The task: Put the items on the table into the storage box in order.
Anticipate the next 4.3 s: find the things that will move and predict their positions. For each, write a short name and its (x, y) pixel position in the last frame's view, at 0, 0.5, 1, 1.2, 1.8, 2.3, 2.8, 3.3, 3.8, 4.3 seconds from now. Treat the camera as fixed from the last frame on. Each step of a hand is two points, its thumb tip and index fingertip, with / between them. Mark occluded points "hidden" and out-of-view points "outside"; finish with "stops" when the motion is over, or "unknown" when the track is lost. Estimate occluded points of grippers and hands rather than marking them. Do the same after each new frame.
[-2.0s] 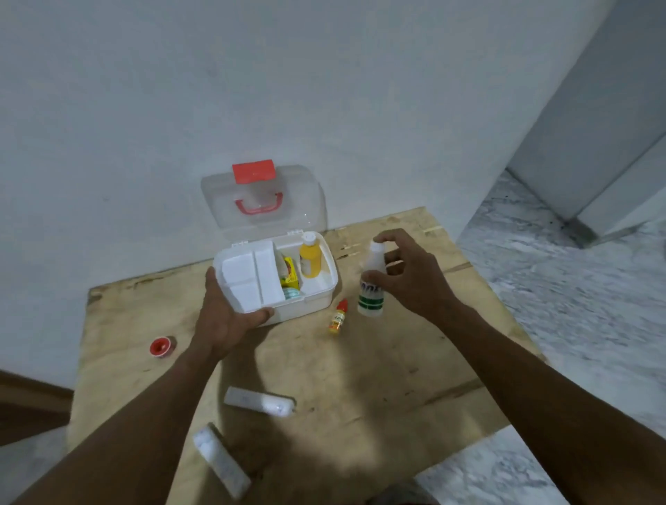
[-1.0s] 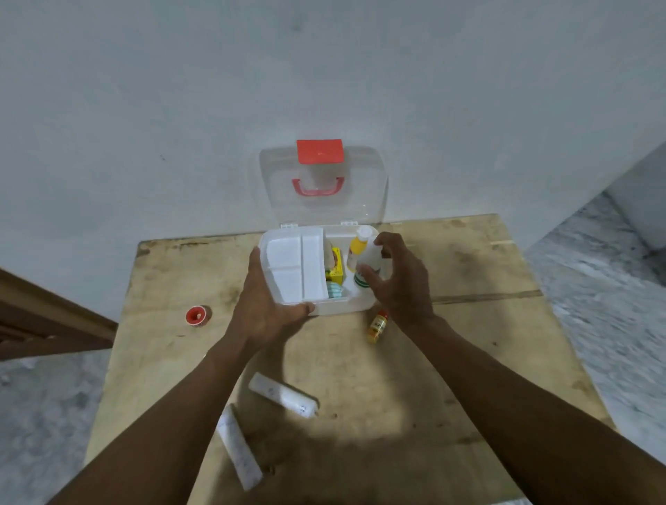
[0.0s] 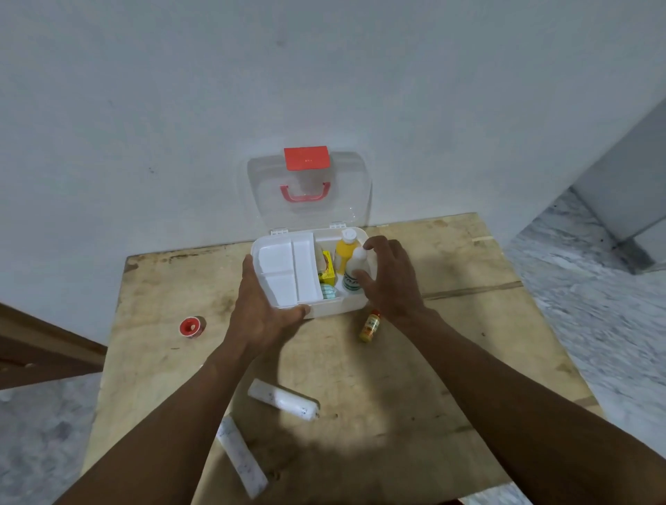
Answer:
small amber bottle with red cap: (369, 327) (369, 327) (372, 327) (373, 328) (359, 283) (343, 274) (342, 277) stops
right hand: (356, 274)/(367, 249) (383, 307)/(393, 296) (372, 316)/(384, 308) (373, 316)/(381, 308) (360, 277)/(374, 268) (338, 277)/(344, 274) (336, 273)/(338, 274) (344, 272)/(342, 276) (345, 318)/(376, 278) (350, 310)/(354, 237)

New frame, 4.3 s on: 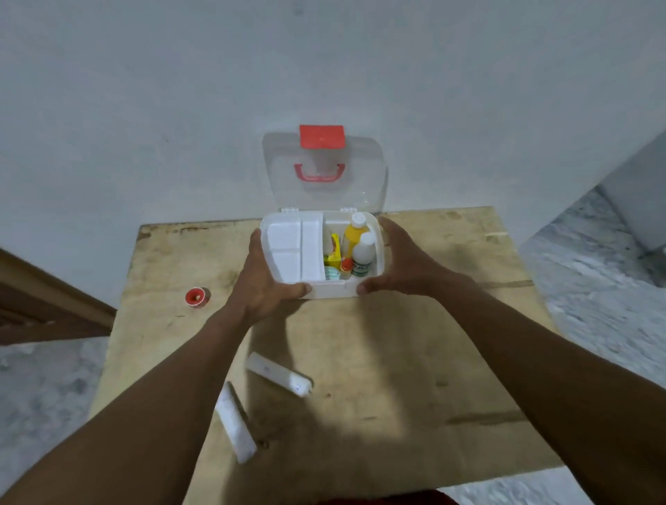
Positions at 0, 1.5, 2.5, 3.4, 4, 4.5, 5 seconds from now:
white wrapped gauze roll: (279, 375) (279, 375) (288, 361) (356, 229) (375, 252) (381, 264) (381, 264)
white wrapped gauze roll: (235, 424) hidden hidden (344, 229) (359, 247) (356, 258) (361, 265)
left hand: (310, 286)/(282, 231) (283, 371)/(218, 393) (298, 353)/(255, 320) (350, 233)/(358, 214) (362, 257)/(376, 238) (360, 270)/(367, 244) (353, 259)/(362, 252)
right hand: (350, 291)/(362, 220) (361, 286)/(368, 213) (362, 286)/(376, 209) (358, 279)/(370, 210) (354, 285)/(374, 206) stops

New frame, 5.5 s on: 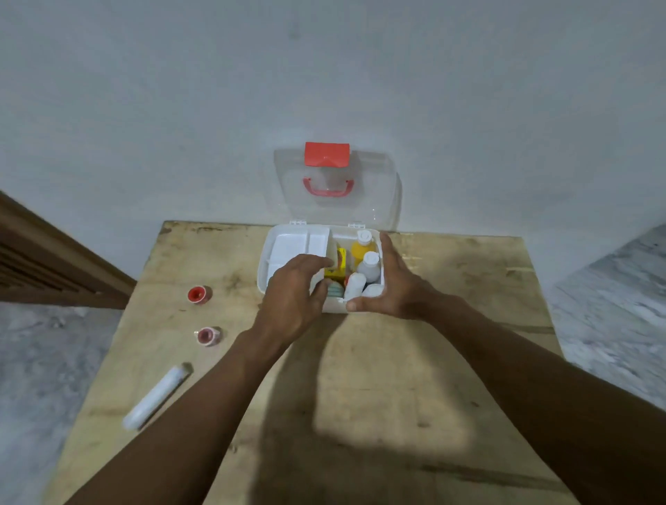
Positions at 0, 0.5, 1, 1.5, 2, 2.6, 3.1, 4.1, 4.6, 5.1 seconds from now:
white wrapped gauze roll: (155, 397) (155, 397) (175, 378) (176, 380) (236, 311) (307, 254) (313, 267) stops
red and white tape roll: (198, 295) (198, 295) (198, 295) (198, 295) (198, 295) (198, 295) (198, 295) (198, 295) (198, 295) (210, 249)
left hand: (324, 281)/(331, 263) (210, 392)/(200, 360) (149, 424)/(167, 368) (165, 413)/(176, 360) (237, 328)/(231, 285) (315, 262)/(306, 233) (323, 271)/(313, 242) (215, 337)/(182, 317) (218, 291)/(186, 287) (204, 245)/(202, 245)

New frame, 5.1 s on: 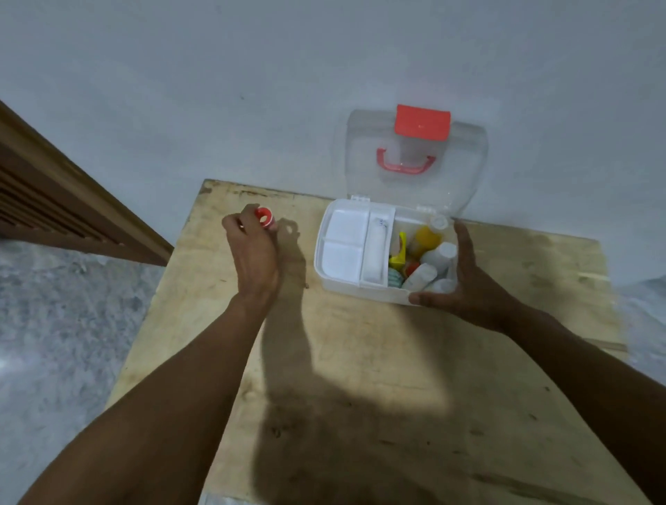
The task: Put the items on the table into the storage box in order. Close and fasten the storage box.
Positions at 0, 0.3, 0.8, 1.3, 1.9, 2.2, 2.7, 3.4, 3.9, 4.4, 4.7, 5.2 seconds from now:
red and white tape roll: (264, 218) (343, 198) (354, 217) stops
left hand: (258, 213)/(254, 212) (345, 208)/(338, 182) (355, 221)/(349, 206) (361, 230)/(343, 196) (379, 252)/(334, 198) (380, 255)/(337, 199) (383, 285)/(349, 230) (376, 287)/(342, 231) (373, 286)/(336, 228) (371, 289)/(329, 235) (369, 287)/(326, 240) (371, 290)/(324, 241)
right hand: (412, 299)/(450, 217) (410, 300)/(456, 215) (411, 301)/(447, 220) (411, 300)/(451, 217) (408, 298)/(439, 221) (407, 296)/(439, 221) (409, 299)/(441, 222) (442, 184)/(470, 139) (437, 128)/(442, 115) (433, 205)/(433, 204) (413, 275)/(417, 285) (405, 290)/(407, 289)

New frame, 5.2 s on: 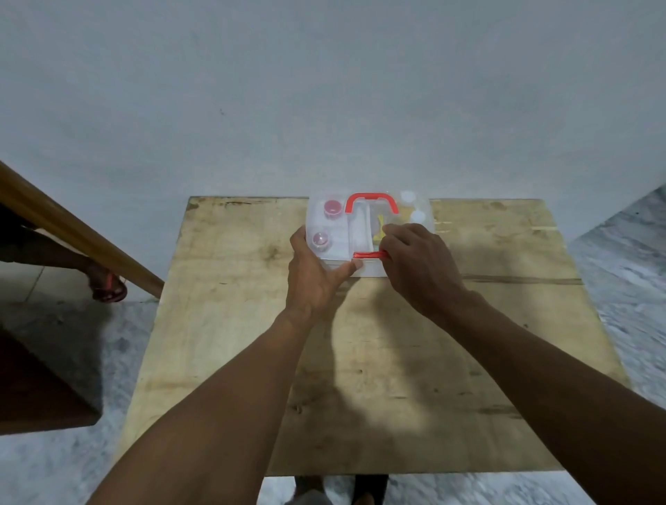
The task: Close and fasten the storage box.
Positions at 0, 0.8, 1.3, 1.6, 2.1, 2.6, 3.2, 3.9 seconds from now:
plastic storage box with clear lid and red handle: (369, 231) (369, 231) (368, 232) (367, 232) (367, 232) (365, 231) (365, 230) (365, 209)
left hand: (361, 261)/(312, 228) (359, 277)/(322, 213) (373, 273)/(319, 211) (366, 262)/(319, 213) (366, 261)/(314, 214) (365, 260)/(311, 219) (364, 254)/(313, 217) (362, 227)/(320, 186)
right hand: (390, 257)/(391, 255) (382, 284)/(388, 264) (382, 273)/(421, 221) (378, 271)/(425, 219) (379, 259)/(424, 218) (377, 261)/(425, 215) (378, 261)/(420, 216) (378, 235)/(420, 193)

